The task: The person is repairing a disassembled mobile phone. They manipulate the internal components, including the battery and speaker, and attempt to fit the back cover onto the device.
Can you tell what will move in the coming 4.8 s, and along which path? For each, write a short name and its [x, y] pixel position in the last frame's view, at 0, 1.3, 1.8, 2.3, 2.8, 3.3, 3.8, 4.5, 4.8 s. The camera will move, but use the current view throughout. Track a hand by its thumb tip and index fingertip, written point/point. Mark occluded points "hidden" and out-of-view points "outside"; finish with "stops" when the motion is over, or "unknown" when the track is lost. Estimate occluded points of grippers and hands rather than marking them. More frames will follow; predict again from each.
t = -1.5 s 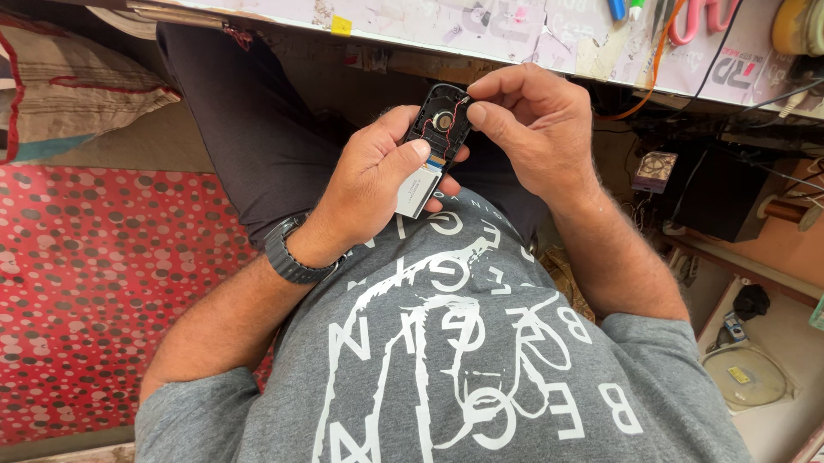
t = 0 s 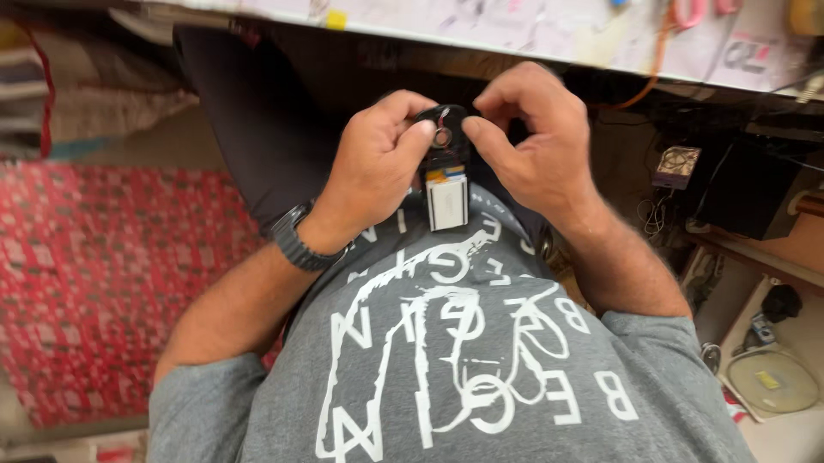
opened black mobile phone with white display panel: [445, 165] [443, 175] [442, 176] [443, 176] [445, 181] [445, 183] [443, 181] [455, 146] [417, 54]
left hand: [427, 124]/[441, 123] [433, 132]/[450, 116] [438, 131]/[450, 123] [441, 128]/[450, 130] [442, 132]/[453, 139] [438, 131]/[456, 133] [442, 133]/[448, 136] [451, 72]/[461, 72] outside
right hand: [469, 119]/[487, 106] [458, 141]/[469, 146] [457, 143]/[468, 145] [475, 139]/[477, 110] [463, 140]/[463, 127] [467, 137]/[466, 129] [464, 134]/[466, 125] [488, 101]/[481, 75] [566, 69]/[568, 40]

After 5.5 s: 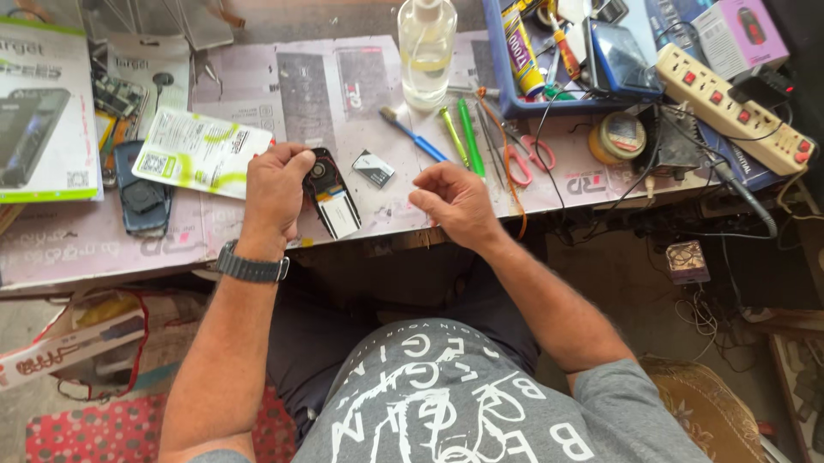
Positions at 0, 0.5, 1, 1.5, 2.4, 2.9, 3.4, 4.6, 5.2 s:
opened black mobile phone with white display panel: [330, 193] [335, 203] [349, 248] [345, 249] [352, 272] [361, 281] [365, 283] [356, 280] [301, 281]
left hand: [310, 152]/[320, 154] [311, 158]/[320, 160] [334, 203]/[341, 204] [317, 208]/[325, 211] [331, 242]/[342, 240] [342, 254]/[351, 253] [346, 255]/[356, 254] [334, 251]/[343, 246] [293, 273]/[303, 258]
right hand: [415, 196]/[417, 186] [411, 191]/[414, 183] [411, 189]/[415, 184] [385, 251]/[370, 236] [384, 298]/[368, 277] [378, 246]/[379, 257] [375, 251]/[380, 260] [374, 276]/[375, 259] [321, 216]/[327, 206]

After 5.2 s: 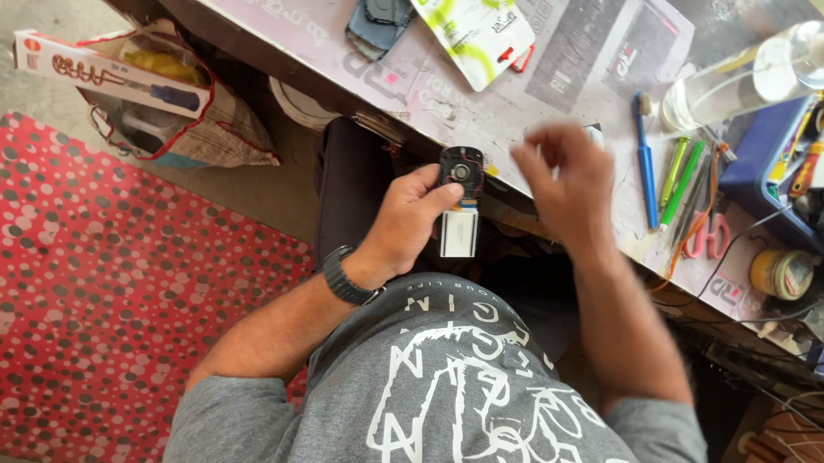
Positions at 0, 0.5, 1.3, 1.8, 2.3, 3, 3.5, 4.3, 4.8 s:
opened black mobile phone with white display panel: [460, 201] [406, 193] [472, 216] [484, 227] [491, 232] [492, 238] [492, 239] [491, 242] [486, 231]
small black plastic speaker cover: [388, 9] [467, 70] [592, 166] [556, 164] [556, 164] [556, 164] [556, 164] [556, 164] [568, 152]
left hand: [460, 188]/[476, 179] [395, 179]/[411, 167] [463, 217]/[483, 197] [474, 228]/[494, 211] [484, 235]/[496, 216] [484, 236]/[498, 223] [485, 237]/[499, 226] [486, 241]/[498, 227] [478, 230]/[496, 218]

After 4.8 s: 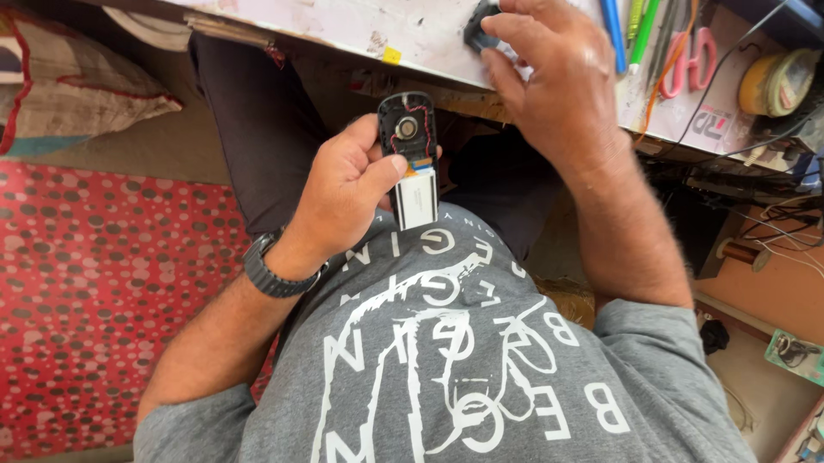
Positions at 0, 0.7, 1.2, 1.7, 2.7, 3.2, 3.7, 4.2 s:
opened black mobile phone with white display panel: [411, 159] [410, 164] [389, 153] [387, 188] [417, 173] [412, 174] [409, 175] [406, 181]
small black plastic speaker cover: [483, 26] [483, 34] [477, 58] [489, 114] [515, 126] [470, 152] [455, 154] [433, 168]
left hand: [399, 162]/[420, 138] [399, 158]/[420, 134] [385, 148]/[397, 132] [383, 184]/[385, 174] [402, 172]/[424, 144] [395, 175]/[422, 147] [395, 179]/[415, 157] [382, 184]/[412, 153]
right hand: [500, 51]/[500, 25] [469, 50]/[492, 12] [511, 29]/[520, 0] [514, 72]/[520, 36] [498, 148]/[509, 127] [479, 151]/[493, 151] [466, 153]/[486, 139] [461, 155]/[473, 137]

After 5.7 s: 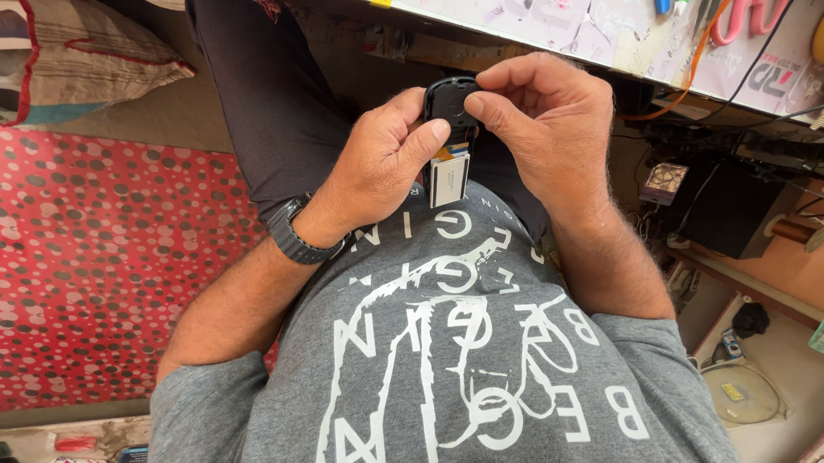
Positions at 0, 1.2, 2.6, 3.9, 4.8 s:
small black plastic speaker cover: [452, 103] [449, 112] [466, 114] [499, 118] [474, 97]
left hand: [446, 124]/[459, 113] [446, 132]/[451, 126] [429, 141]/[439, 119] [428, 139]/[442, 108] [426, 145]/[445, 102]
right hand: [474, 98]/[484, 79] [468, 108]/[481, 93] [481, 124]/[488, 123] [515, 121]/[544, 105] [495, 102]/[505, 77]

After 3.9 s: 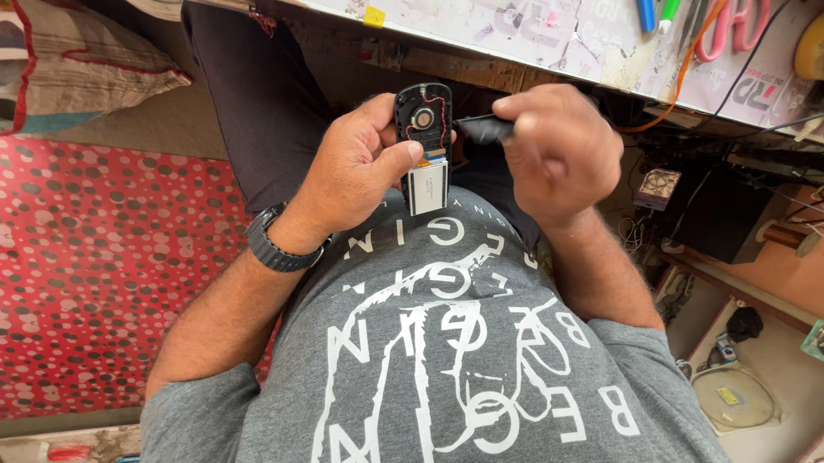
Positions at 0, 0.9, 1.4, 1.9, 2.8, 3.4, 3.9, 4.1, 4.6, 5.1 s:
opened black mobile phone with white display panel: [425, 148] [426, 151] [429, 155] [430, 156] [438, 158] [436, 163] [438, 168] [435, 169] stops
small black plastic speaker cover: [485, 129] [461, 108] [433, 125] [432, 121] [438, 122] [436, 123] [439, 130] [439, 135] [435, 139] [431, 125]
left hand: [417, 148]/[431, 118] [415, 154]/[433, 112] [417, 158]/[432, 116] [429, 141]/[437, 121] [435, 137]/[429, 140] [430, 136]/[425, 149] [438, 142]/[439, 139] [437, 145]/[433, 142] [436, 148]/[432, 148] [423, 132]/[430, 125]
right hand: [501, 131]/[528, 117] [482, 113]/[491, 88] [457, 115]/[462, 97] [455, 118]/[465, 100] [456, 122]/[468, 94] [457, 124]/[451, 94] [456, 134]/[459, 104] [457, 138]/[459, 110] [453, 143]/[455, 117] [448, 135]/[458, 99]

